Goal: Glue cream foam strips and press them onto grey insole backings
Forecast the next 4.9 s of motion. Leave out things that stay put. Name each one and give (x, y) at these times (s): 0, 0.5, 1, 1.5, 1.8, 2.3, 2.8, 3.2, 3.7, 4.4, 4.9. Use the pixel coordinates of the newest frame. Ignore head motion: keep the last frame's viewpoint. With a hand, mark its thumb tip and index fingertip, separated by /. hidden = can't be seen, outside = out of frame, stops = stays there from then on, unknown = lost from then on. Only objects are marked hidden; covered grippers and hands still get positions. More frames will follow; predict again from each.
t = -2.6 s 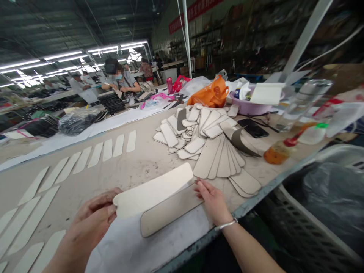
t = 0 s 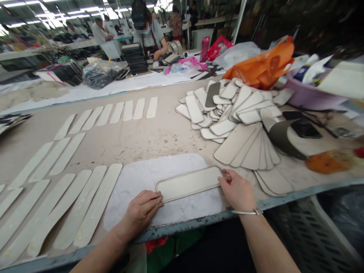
grey insole backing: (189, 186) (189, 186) (190, 186) (189, 187) (193, 184) (185, 185) (183, 182) (188, 179) (188, 187) (186, 187) (179, 178)
cream foam strip: (189, 184) (188, 183) (190, 183) (188, 183) (190, 180) (183, 181) (180, 177) (186, 176) (186, 183) (185, 184) (179, 177)
left hand: (159, 204)/(164, 200) (160, 205)/(165, 202) (159, 206)/(165, 203) (160, 207)/(166, 204) (161, 209)/(167, 205) (155, 204)/(161, 196) (215, 210)/(219, 185) (190, 207)/(198, 189) (203, 200)/(199, 185) (205, 208)/(202, 203) (181, 194)/(172, 196)
right hand: (223, 177)/(223, 172) (223, 177)/(223, 171) (224, 178)/(228, 170) (219, 180)/(234, 164) (166, 226)/(169, 189) (210, 196)/(216, 172) unknown

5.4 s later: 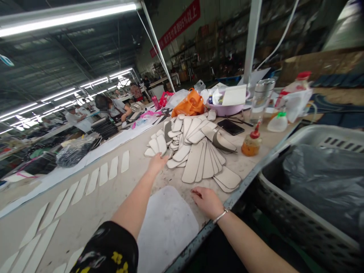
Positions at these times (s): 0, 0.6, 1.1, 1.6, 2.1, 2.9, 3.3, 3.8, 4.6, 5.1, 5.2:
grey insole backing: (192, 163) (188, 167) (163, 237) (162, 238) (159, 242) (149, 258) outside outside (145, 242) stops
cream foam strip: outside outside outside outside outside (93, 272) (146, 241) (161, 241) (166, 232) stops
left hand: (171, 154)/(166, 156) (184, 175)/(181, 166) outside outside outside outside outside/(94, 270) outside (131, 271)/outside stops
right hand: (194, 194)/(190, 194) (198, 186)/(195, 184) (180, 220)/(178, 207) (182, 220)/(179, 207) (182, 219)/(179, 207) (178, 211)/(175, 204) (182, 202)/(180, 202) (180, 199)/(181, 194) (178, 199)/(182, 198) stops

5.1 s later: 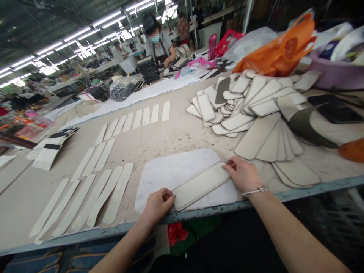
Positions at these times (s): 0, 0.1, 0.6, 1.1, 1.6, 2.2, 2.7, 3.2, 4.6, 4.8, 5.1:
grey insole backing: (202, 187) (201, 187) (204, 187) (201, 188) (199, 187) (194, 185) (197, 188) (208, 196) (218, 171) (219, 168) (219, 156)
cream foam strip: (201, 185) (201, 185) (202, 185) (201, 186) (199, 185) (195, 183) (196, 186) (207, 194) (212, 164) (214, 164) (215, 155)
left hand: (172, 197)/(172, 199) (172, 196)/(172, 198) (172, 196)/(172, 199) (172, 197)/(166, 192) (170, 211)/(177, 204) (171, 208)/(178, 201) (172, 210)/(180, 204) (175, 208)/(181, 204) unknown
right hand: (225, 166)/(228, 166) (225, 166)/(228, 166) (226, 164)/(228, 165) (224, 165)/(228, 166) (224, 166)/(228, 166) (224, 164)/(226, 166) (220, 168)/(220, 156) (212, 180)/(215, 160) (234, 162)/(231, 161) (239, 159)/(236, 161) (244, 155)/(241, 157)

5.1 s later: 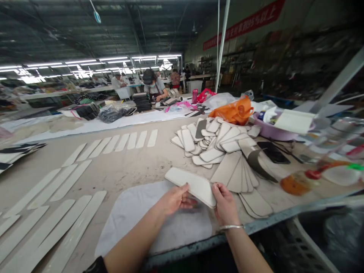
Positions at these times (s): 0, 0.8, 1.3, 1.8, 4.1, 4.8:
grey insole backing: (191, 187) (194, 197) (194, 201) (194, 203) (201, 146) (201, 146)
cream foam strip: (191, 186) (194, 196) (194, 200) (194, 202) (201, 145) (201, 145)
grey insole backing: (225, 169) (225, 169) (225, 169) (225, 169) hidden (175, 211)
left hand: (189, 185)/(194, 191) (187, 182)/(186, 178) (169, 169)/(174, 173) (170, 170)/(174, 173) unknown
right hand: (214, 187)/(213, 188) (192, 194)/(199, 203) (190, 198)/(198, 207) (192, 198)/(197, 208) (197, 209)/(193, 207) (186, 222)/(183, 210)

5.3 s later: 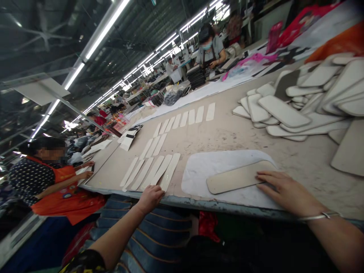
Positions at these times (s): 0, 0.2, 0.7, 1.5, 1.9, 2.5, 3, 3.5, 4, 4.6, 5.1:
cream foam strip: (170, 171) (170, 171) (207, 171) (241, 174) (239, 175) (240, 175) (240, 174) (239, 176) (241, 176) (239, 177) (236, 176)
left hand: (163, 194)/(164, 195) (164, 192)/(163, 195) (188, 174)/(183, 178) (211, 176)/(207, 180) (209, 177)/(208, 181) (211, 178)/(209, 182) (211, 177)/(210, 181) (212, 179)/(209, 182) (210, 180)/(208, 182) (209, 181)/(205, 176) (211, 193)/(221, 185)
right hand: (258, 186)/(255, 177) (259, 184)/(255, 176) (270, 169)/(260, 166) (283, 164)/(281, 163) (278, 166)/(279, 167) (274, 167)/(277, 168) (275, 167)/(277, 168) (277, 167)/(276, 168) (275, 168)/(277, 168) (274, 168)/(278, 167) (256, 173)/(254, 160)

